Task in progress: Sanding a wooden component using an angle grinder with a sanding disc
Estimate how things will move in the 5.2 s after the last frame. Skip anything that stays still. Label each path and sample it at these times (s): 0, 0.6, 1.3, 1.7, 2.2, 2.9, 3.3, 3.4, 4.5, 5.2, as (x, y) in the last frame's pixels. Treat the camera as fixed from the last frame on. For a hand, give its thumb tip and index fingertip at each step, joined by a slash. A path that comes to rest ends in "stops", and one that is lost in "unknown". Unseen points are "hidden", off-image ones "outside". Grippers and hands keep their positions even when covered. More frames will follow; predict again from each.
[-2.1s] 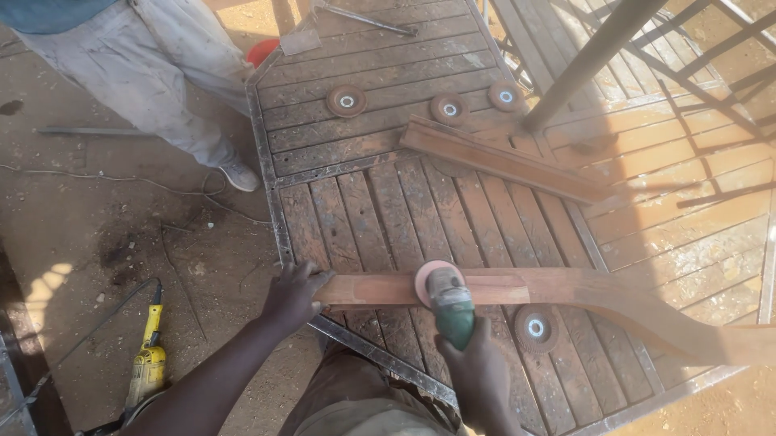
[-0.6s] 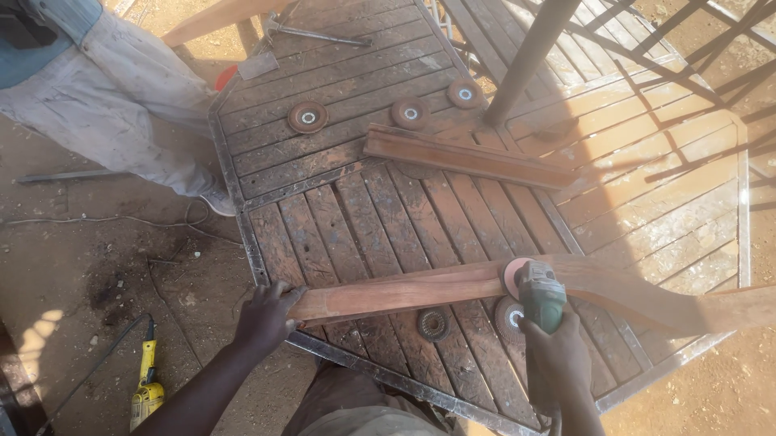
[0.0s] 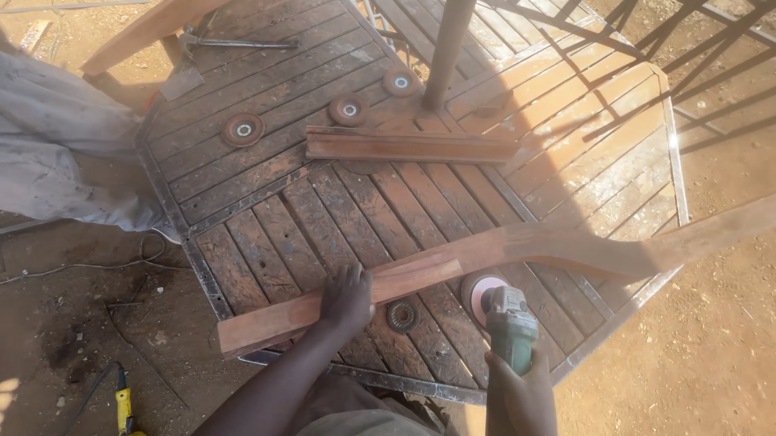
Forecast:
green angle grinder with sanding disc: (512, 333) (514, 328) (511, 325) (466, 321) (396, 305) (462, 283) (410, 307) (452, 291) (486, 286) (422, 317)
straight reddish wooden piece: (342, 299) (332, 270) (348, 298) stops
left hand: (372, 307)/(365, 277) (300, 261)/(301, 266) (325, 313)/(348, 318) (328, 319)/(324, 286) stops
right hand: (492, 355)/(513, 351) (493, 354)/(512, 341) (492, 353)/(513, 338) (450, 350)/(474, 341) (389, 338)/(415, 319) (446, 306)/(475, 305) (406, 339)/(432, 316) (440, 317)/(468, 314) (468, 309)/(497, 307) (414, 352)/(441, 330)

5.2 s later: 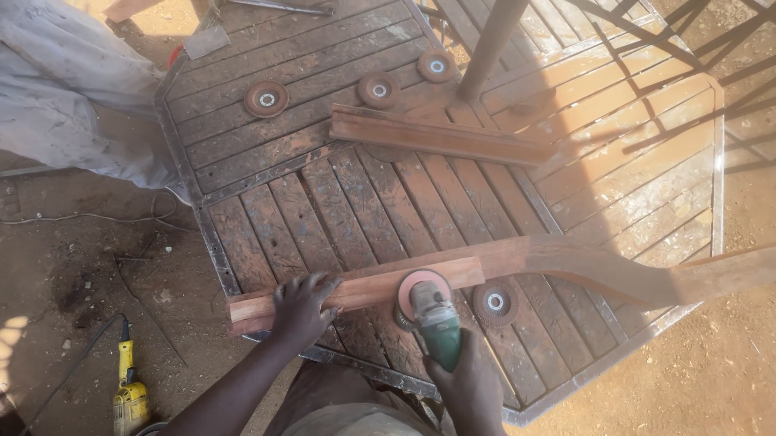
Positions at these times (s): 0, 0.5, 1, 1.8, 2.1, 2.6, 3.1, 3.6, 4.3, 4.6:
green angle grinder with sanding disc: (438, 325) (494, 309) (461, 317) (407, 332) (475, 321) (486, 319) (478, 297) (474, 305) (433, 325) (478, 302)
right hand: (427, 360)/(456, 340) (475, 332)/(506, 325) (445, 350)/(472, 338) (404, 372)/(429, 346) (459, 351)/(486, 338) (467, 348)/(487, 340) (457, 314)/(487, 320) (454, 329)/(481, 328) (420, 361)/(448, 349) (462, 328)/(491, 327)

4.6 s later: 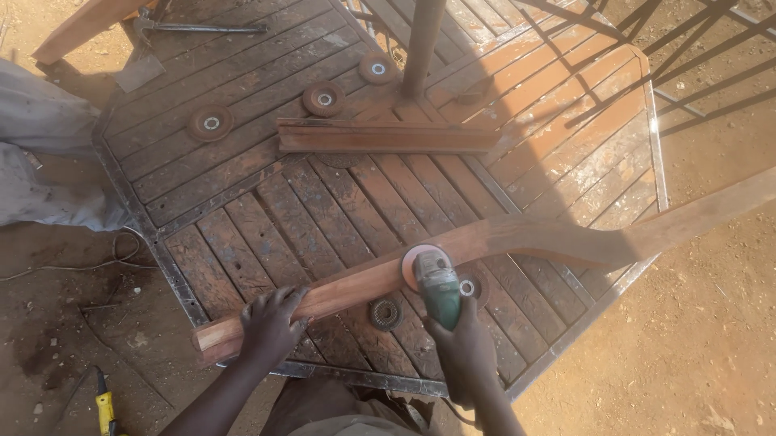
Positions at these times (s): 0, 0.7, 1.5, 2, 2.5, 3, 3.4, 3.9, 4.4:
green angle grinder with sanding disc: (439, 291) (437, 287) (461, 293) (306, 335) (488, 275) (484, 328) (512, 337) (486, 337) (417, 298)
straight reddish wooden piece: (324, 298) (328, 299) (328, 298) (326, 300) (329, 299) (348, 297) (358, 299) (370, 275) (368, 277)
left hand: (307, 322)/(304, 288) (236, 352)/(236, 312) (242, 353)/(239, 313) (240, 354)/(237, 313) (240, 353)/(238, 313) (277, 352)/(274, 332) (303, 364)/(290, 366) (289, 336)/(288, 283) (282, 334)/(283, 294)
right hand: (426, 319)/(455, 313) (420, 314)/(443, 317) (442, 316)/(471, 315) (311, 372)/(334, 344) (468, 298)/(508, 284) (466, 355)/(486, 345) (493, 360)/(507, 360) (469, 362)/(490, 355) (404, 331)/(428, 321)

